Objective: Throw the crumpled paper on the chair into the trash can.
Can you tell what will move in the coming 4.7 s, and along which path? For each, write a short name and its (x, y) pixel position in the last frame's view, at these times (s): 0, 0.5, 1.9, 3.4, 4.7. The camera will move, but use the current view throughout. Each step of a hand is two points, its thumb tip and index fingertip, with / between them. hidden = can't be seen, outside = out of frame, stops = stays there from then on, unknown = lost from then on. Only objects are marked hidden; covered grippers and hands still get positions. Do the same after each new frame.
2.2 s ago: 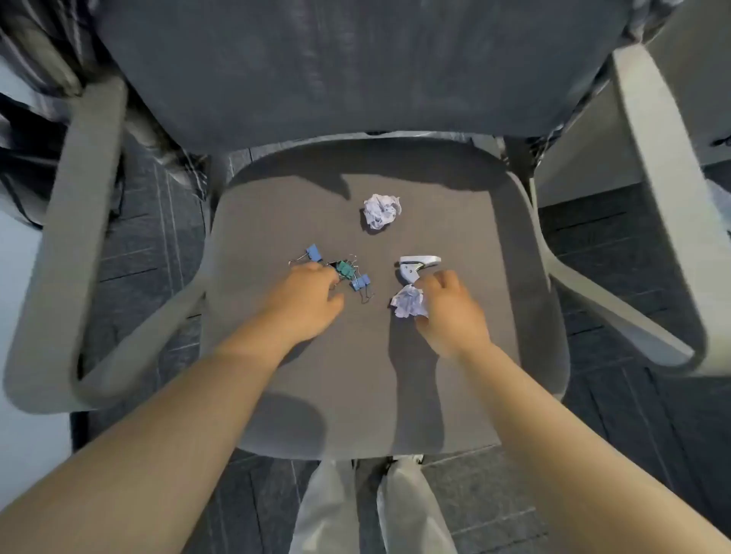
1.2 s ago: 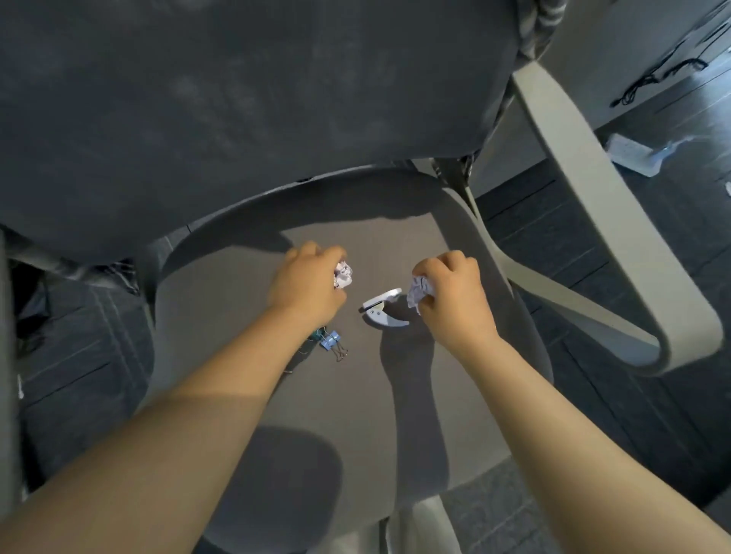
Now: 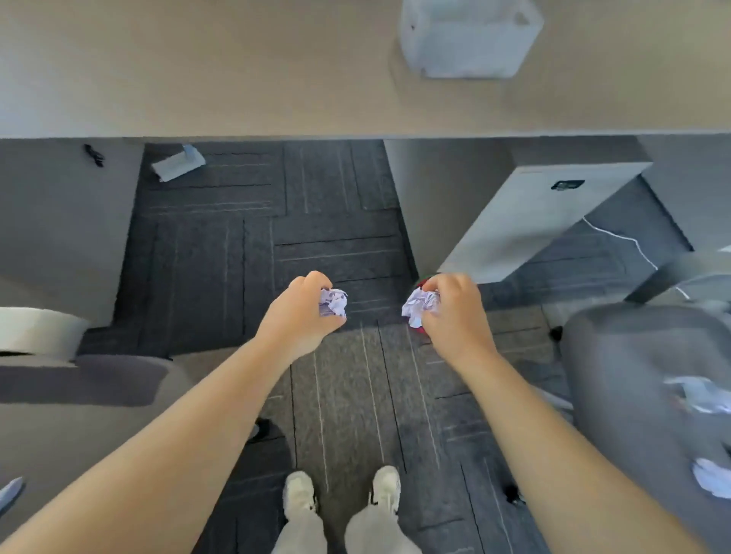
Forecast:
crumpled paper ball: (419, 305) (498, 340) hidden hidden hidden
crumpled paper ball: (332, 302) (432, 326) hidden hidden hidden
crumpled paper ball: hidden hidden outside outside (540, 311)
crumpled paper ball: (714, 477) (714, 477) (714, 477) outside (583, 333)
left hand: (337, 311)/(327, 296) (438, 334)/(430, 322) (624, 333)/(614, 325) (719, 406)/(721, 408) (511, 323)/(506, 316)
right hand: (428, 303)/(423, 289) (504, 342)/(502, 331) (689, 410)/(683, 401) outside (580, 341)/(574, 327)

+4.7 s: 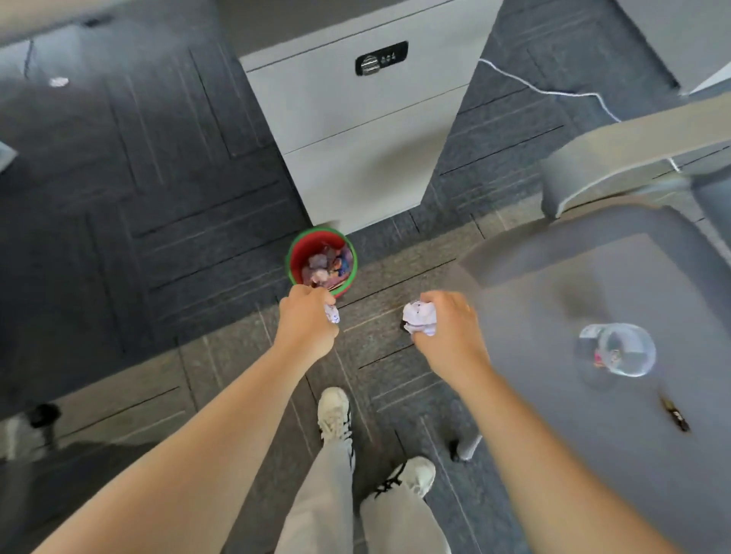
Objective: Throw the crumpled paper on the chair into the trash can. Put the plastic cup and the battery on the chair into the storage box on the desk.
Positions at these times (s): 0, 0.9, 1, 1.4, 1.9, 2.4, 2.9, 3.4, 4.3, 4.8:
small clear plastic cup: (621, 350) (621, 350) (621, 350) (621, 350) (621, 350) (652, 330) outside outside outside outside
black and gold battery: (675, 414) (675, 414) (675, 414) (675, 414) (675, 414) (680, 380) outside outside outside outside
left hand: (321, 323)/(325, 307) (282, 253)/(287, 244) (315, 250)/(316, 247) (550, 323)/(547, 293) (629, 392)/(644, 323) (651, 357)/(665, 297) outside outside outside outside
right hand: (418, 329)/(417, 305) (364, 273)/(372, 247) (401, 280)/(410, 254) (652, 409)/(653, 377) (685, 433)/(687, 412) (698, 388)/(689, 383) outside outside outside outside

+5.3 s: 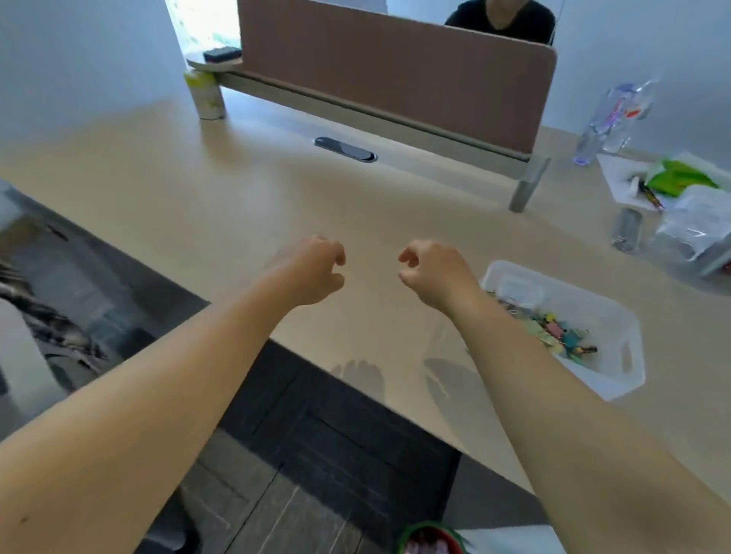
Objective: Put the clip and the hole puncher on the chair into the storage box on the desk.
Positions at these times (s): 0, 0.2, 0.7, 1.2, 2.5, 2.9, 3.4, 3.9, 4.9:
bunch of binder clips: hidden outside outside outside outside outside outside outside (198, 319)
small lavender hole puncher: hidden outside outside outside outside outside outside outside (277, 344)
left hand: (344, 269)/(343, 252) (164, 326)/(172, 304) outside outside outside outside outside outside (190, 322)/(195, 313)
right hand: (405, 265)/(400, 255) (247, 305)/(249, 291) outside outside outside outside outside outside (230, 351)/(281, 340)

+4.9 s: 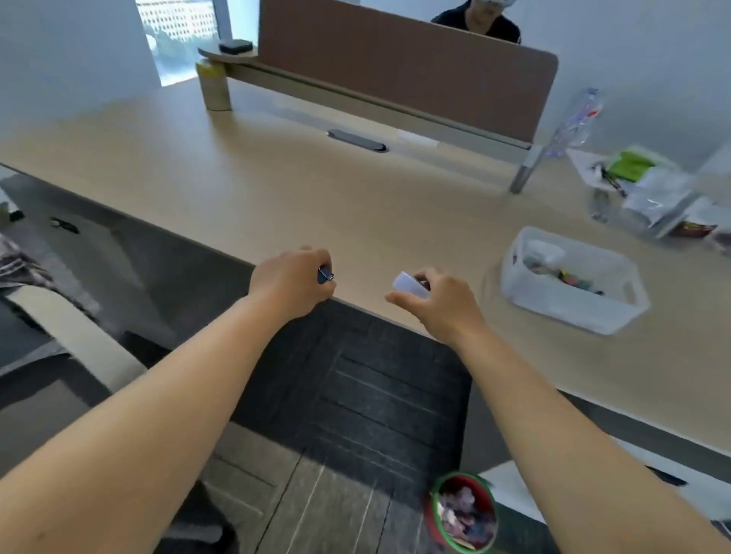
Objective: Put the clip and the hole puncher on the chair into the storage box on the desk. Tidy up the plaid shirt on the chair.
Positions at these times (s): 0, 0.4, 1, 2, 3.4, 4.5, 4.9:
bunch of binder clips: (324, 274) (493, 265) (571, 252) hidden hidden hidden hidden
small lavender hole puncher: (410, 286) (585, 293) (593, 293) hidden hidden hidden hidden
dark gray office chair: (51, 394) (51, 394) (51, 394) (51, 394) (51, 394) (51, 394) (27, 473)
plaid shirt: (21, 265) (21, 265) (21, 265) (21, 265) (21, 265) (21, 265) outside
left hand: (333, 273)/(328, 268) (498, 268)/(494, 268) (572, 250)/(574, 251) (417, 264)/(407, 253) outside unknown
right hand: (383, 290)/(407, 284) (574, 286)/(584, 298) (607, 280)/(610, 274) (474, 248)/(466, 241) outside unknown

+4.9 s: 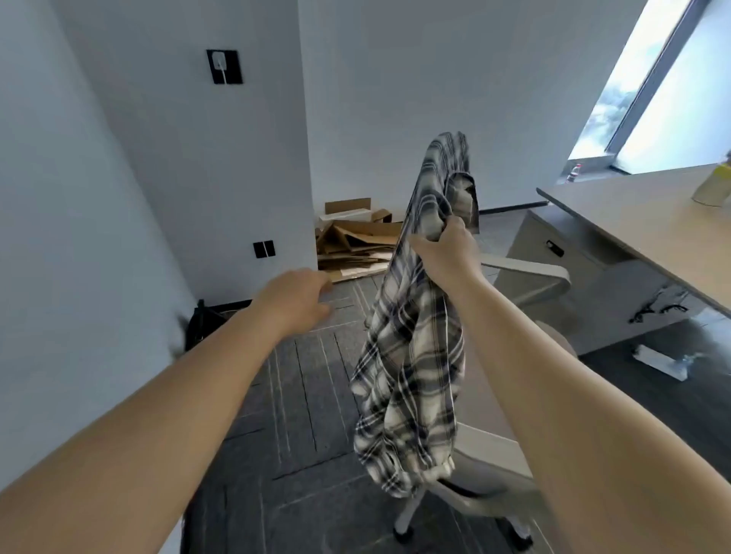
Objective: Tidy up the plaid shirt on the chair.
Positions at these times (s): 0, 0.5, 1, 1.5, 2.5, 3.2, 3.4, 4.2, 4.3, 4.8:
dark gray office chair: (480, 383) (497, 396) (479, 383) (493, 407) outside outside outside outside outside outside
plaid shirt: (417, 320) (450, 357) (482, 363) (506, 385) (660, 553) outside outside outside outside outside
left hand: (332, 303)/(329, 283) (394, 254)/(405, 183) (475, 247)/(478, 205) (522, 317)/(514, 260) outside outside outside outside outside outside
right hand: (411, 232)/(437, 224) (472, 288)/(472, 270) (526, 290)/(592, 284) (590, 360)/(680, 368) outside outside outside outside outside outside

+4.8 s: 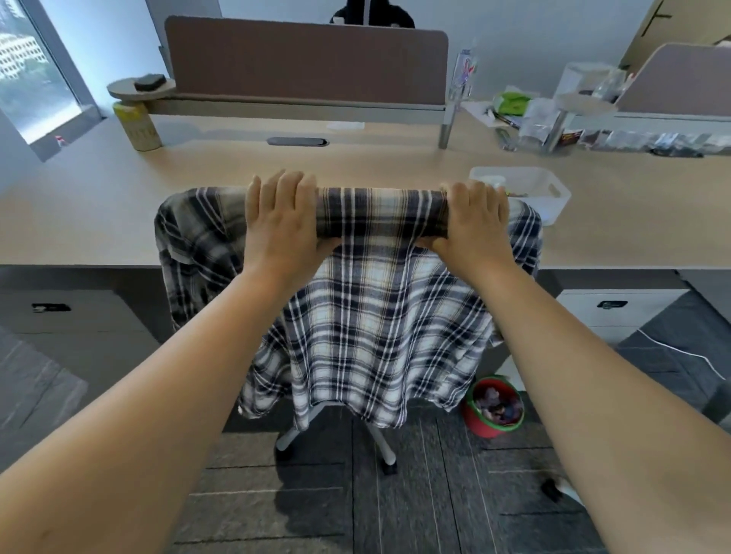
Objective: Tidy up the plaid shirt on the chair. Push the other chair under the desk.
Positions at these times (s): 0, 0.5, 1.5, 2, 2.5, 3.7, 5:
dark gray office chair: (352, 308) (629, 473) stops
left hand: (340, 236)/(310, 176) (563, 380)/(559, 359) outside outside outside unknown
right hand: (428, 235)/(446, 187) (696, 397)/(694, 387) unknown

